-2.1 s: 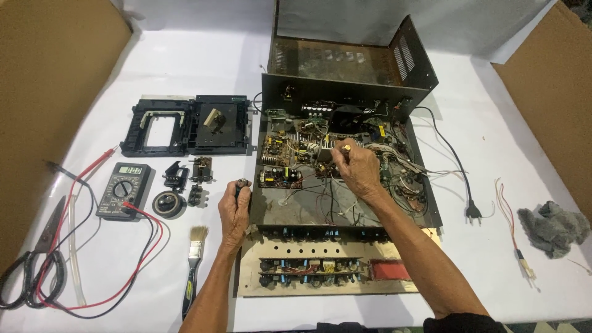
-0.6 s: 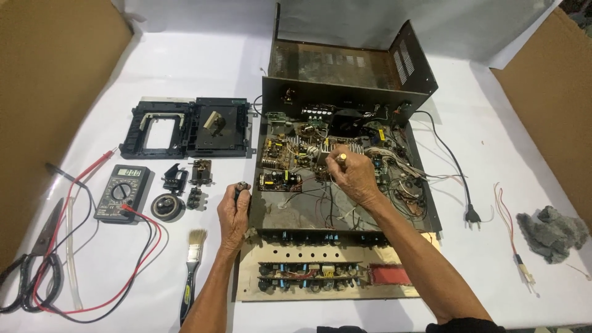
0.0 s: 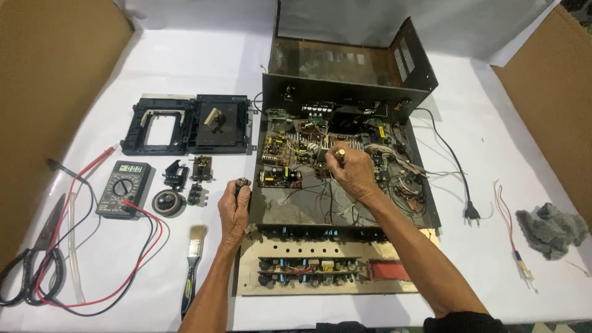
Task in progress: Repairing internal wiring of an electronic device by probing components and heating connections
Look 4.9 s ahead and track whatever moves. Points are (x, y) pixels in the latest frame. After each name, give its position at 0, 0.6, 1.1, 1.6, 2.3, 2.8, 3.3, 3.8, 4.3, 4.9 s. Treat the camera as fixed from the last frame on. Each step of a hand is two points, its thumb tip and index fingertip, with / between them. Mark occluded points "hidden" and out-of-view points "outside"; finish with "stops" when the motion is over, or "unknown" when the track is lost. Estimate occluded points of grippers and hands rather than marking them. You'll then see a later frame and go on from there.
right hand: (328, 156)/(332, 156) (328, 154)/(333, 156) (327, 157)/(333, 157) (329, 152)/(332, 153) (320, 155)/(333, 160) (330, 153)/(339, 159) (329, 161)/(334, 154) (332, 156)/(335, 151) (333, 155)/(340, 138) (333, 152)/(336, 145)

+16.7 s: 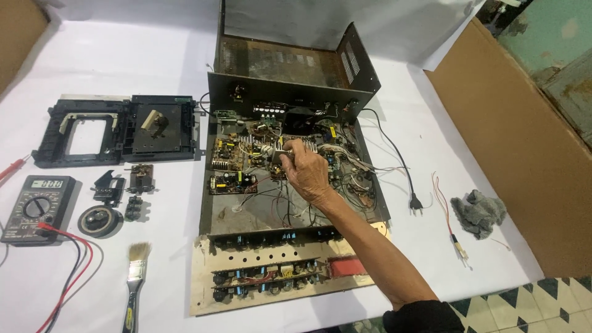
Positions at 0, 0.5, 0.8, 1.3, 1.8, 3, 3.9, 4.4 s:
dark green torch lighter: hidden (170, 332) (206, 247) (228, 244) (229, 247) (230, 251) (241, 251) (241, 251)

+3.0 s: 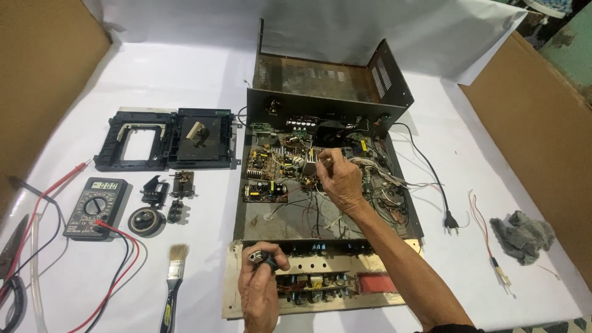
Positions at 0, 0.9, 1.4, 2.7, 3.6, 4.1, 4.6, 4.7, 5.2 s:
small screwdriver probe with brass cap: (325, 163) (324, 162) (325, 162) (325, 163) (327, 160) (336, 158) (361, 147) (373, 146) (460, 175)
dark green torch lighter: (263, 259) (273, 260) (273, 260) (278, 258) (349, 293) (371, 304) (373, 303) (353, 303) (218, 208)
left hand: (265, 267)/(275, 249) (273, 266)/(285, 251) (275, 266)/(285, 251) (278, 262)/(290, 249) (351, 302)/(366, 293) (373, 305)/(388, 300) (373, 304)/(388, 301) (355, 302)/(369, 297) (226, 214)/(231, 204)
right hand: (319, 162)/(323, 156) (318, 161)/(322, 157) (319, 162)/(323, 157) (319, 161)/(324, 156) (321, 160)/(324, 155) (326, 154)/(332, 151) (348, 144)/(353, 140) (358, 143)/(362, 138) (454, 167)/(459, 162)

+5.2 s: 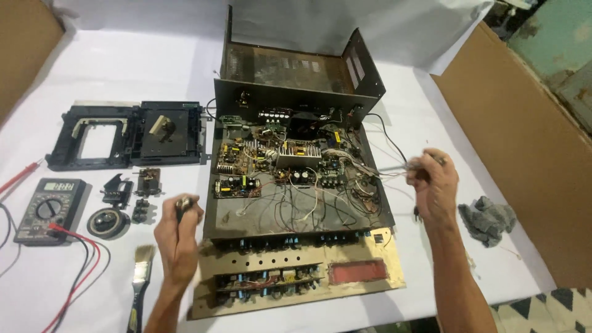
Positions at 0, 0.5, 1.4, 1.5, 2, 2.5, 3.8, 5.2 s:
small screwdriver probe with brass cap: (427, 164) (397, 172) (307, 147) (306, 147) (303, 148) (299, 151) (305, 146) (299, 150)
dark green torch lighter: (183, 206) (178, 213) (187, 213) (185, 211) (161, 210) (229, 261) (317, 291) (319, 294)
left hand: (191, 212)/(197, 202) (183, 216)/(189, 204) (195, 212)/(196, 203) (197, 211)/(195, 202) (169, 213)/(169, 200) (235, 270)/(246, 249) (315, 291)/(328, 282) (318, 293)/(331, 287)
right hand: (421, 156)/(427, 151) (403, 149)/(397, 147) (301, 152)/(304, 146) (299, 153)/(302, 147) (294, 151)/(296, 147) (293, 155)/(294, 152) (299, 148)/(303, 143) (292, 153)/(295, 147)

